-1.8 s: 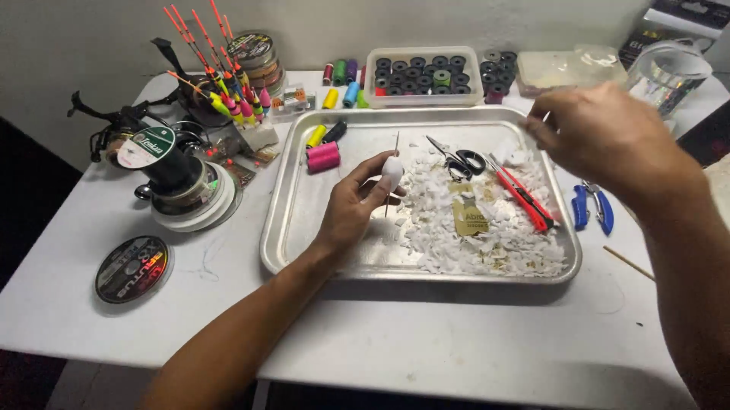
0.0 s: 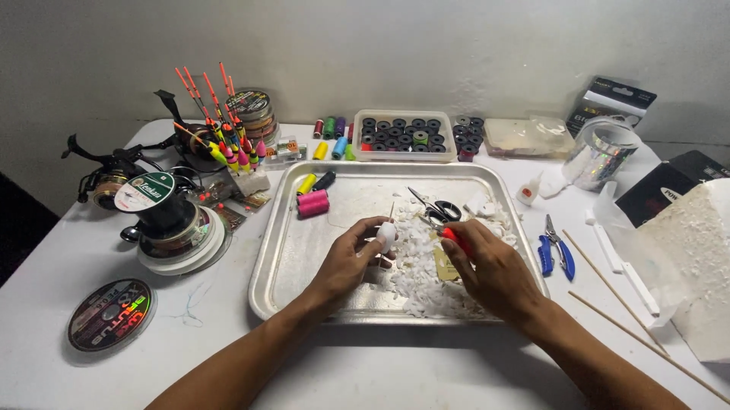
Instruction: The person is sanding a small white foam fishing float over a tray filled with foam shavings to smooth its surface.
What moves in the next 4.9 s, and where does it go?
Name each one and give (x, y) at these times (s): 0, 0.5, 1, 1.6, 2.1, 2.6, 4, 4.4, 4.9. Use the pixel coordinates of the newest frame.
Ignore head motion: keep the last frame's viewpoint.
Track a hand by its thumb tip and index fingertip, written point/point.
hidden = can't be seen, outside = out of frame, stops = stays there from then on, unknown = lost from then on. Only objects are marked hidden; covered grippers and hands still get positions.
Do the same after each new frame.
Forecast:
white foam float on a stick: (386, 235) (383, 228) (382, 229) (380, 225) (382, 228) (379, 224) (399, 244) stops
red utility knife: (453, 237) hidden hidden hidden hidden hidden (415, 249) stops
left hand: (384, 241)/(390, 221) (381, 232)/(387, 218) (380, 232)/(386, 216) (382, 233)/(388, 216) (382, 233)/(388, 216) (396, 232)/(396, 212) (402, 259)/(404, 233) stops

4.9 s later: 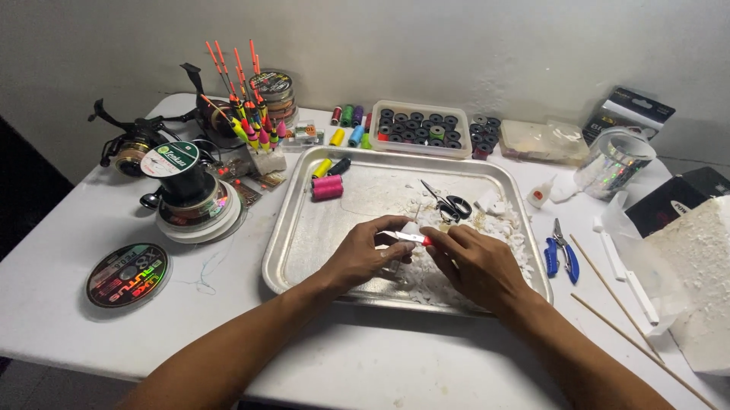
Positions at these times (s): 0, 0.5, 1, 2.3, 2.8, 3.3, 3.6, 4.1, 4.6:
red utility knife: (428, 241) (436, 236) (444, 227) (434, 236) (431, 238) (438, 234) (438, 234) (452, 233) (439, 233)
right hand: (432, 247)/(425, 234) (440, 243)/(432, 229) (450, 237)/(441, 222) (433, 244)/(433, 232) (429, 245)/(437, 241) (435, 241)/(442, 236) (436, 240)/(441, 236) (447, 239)/(452, 236) (436, 240)/(444, 237)

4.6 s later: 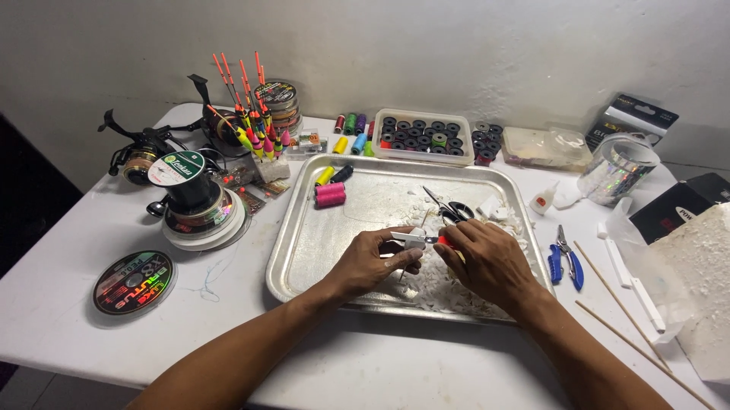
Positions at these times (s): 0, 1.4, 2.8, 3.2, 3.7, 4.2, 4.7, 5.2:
red utility knife: (441, 240) (449, 235) (453, 237) (452, 240) (443, 238) (455, 236) (449, 239) (445, 237)
right hand: (438, 247)/(446, 244) (419, 238)/(423, 227) (445, 240)/(459, 243) (444, 246)/(458, 248) (435, 243)/(450, 244) (446, 241)/(464, 244) (441, 244)/(457, 246) (436, 240)/(453, 243)

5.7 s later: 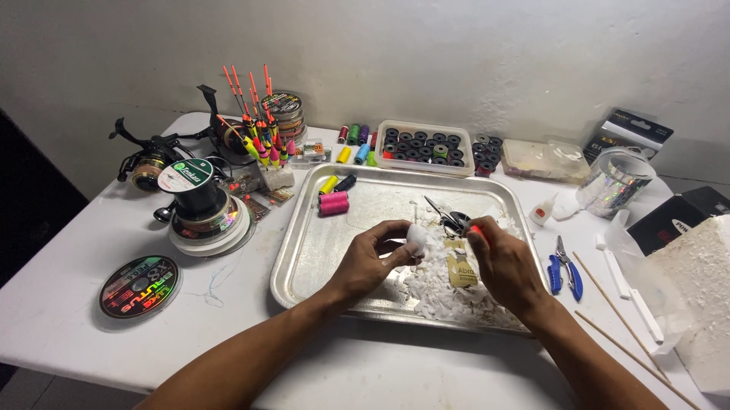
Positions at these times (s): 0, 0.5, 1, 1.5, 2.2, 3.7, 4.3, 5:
white foam float on a stick: (415, 238) (408, 227) (407, 227) (412, 238) (410, 236) (410, 232) (398, 228) (400, 229)
red utility knife: (476, 232) (480, 223) (483, 220) (456, 239) (459, 239) (468, 236) (515, 202) (500, 230)
left hand: (417, 249)/(416, 229) (404, 235)/(405, 213) (405, 234)/(396, 214) (419, 250)/(412, 225) (417, 250)/(402, 230) (416, 240)/(405, 228) (392, 225)/(407, 215) (393, 228)/(405, 214)
right hand: (467, 235)/(465, 236) (474, 222)/(466, 242) (477, 224)/(464, 222) (436, 249)/(435, 236) (438, 249)/(437, 237) (450, 244)/(449, 236) (501, 211)/(491, 216) (480, 238)/(477, 219)

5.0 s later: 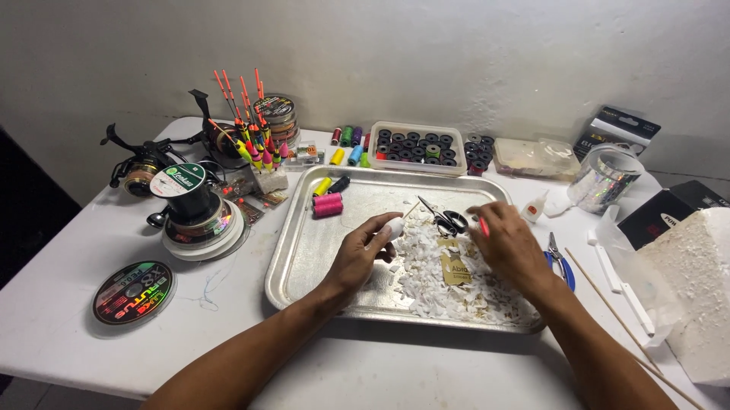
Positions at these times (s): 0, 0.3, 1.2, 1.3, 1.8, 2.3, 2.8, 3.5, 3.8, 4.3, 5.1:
white foam float on a stick: (392, 229) (392, 230) (398, 236) (402, 239) (414, 251) (414, 253) (410, 245) (411, 247) (413, 248) (406, 254) (403, 253)
piece of tan sandpaper: (454, 265) (454, 266) (469, 239) (465, 239) (430, 236) (430, 238) (439, 232) (432, 254) (429, 247) (416, 249) hidden
left hand: (385, 228)/(397, 214) (390, 232)/(395, 214) (398, 237)/(403, 221) (400, 241)/(404, 224) (414, 254)/(420, 234) (411, 256)/(419, 235) (404, 249)/(413, 230) (411, 257)/(416, 234) (413, 259)/(415, 235) stops
right hand: (472, 236)/(468, 217) (445, 270)/(446, 241) (461, 231)/(452, 212) (451, 230)/(448, 213) (417, 238)/(428, 228) (421, 239)/(436, 236) (438, 236)/(445, 231) (419, 255)/(417, 236) (425, 242)/(415, 233) (429, 253)/(412, 244) (426, 262)/(405, 249)

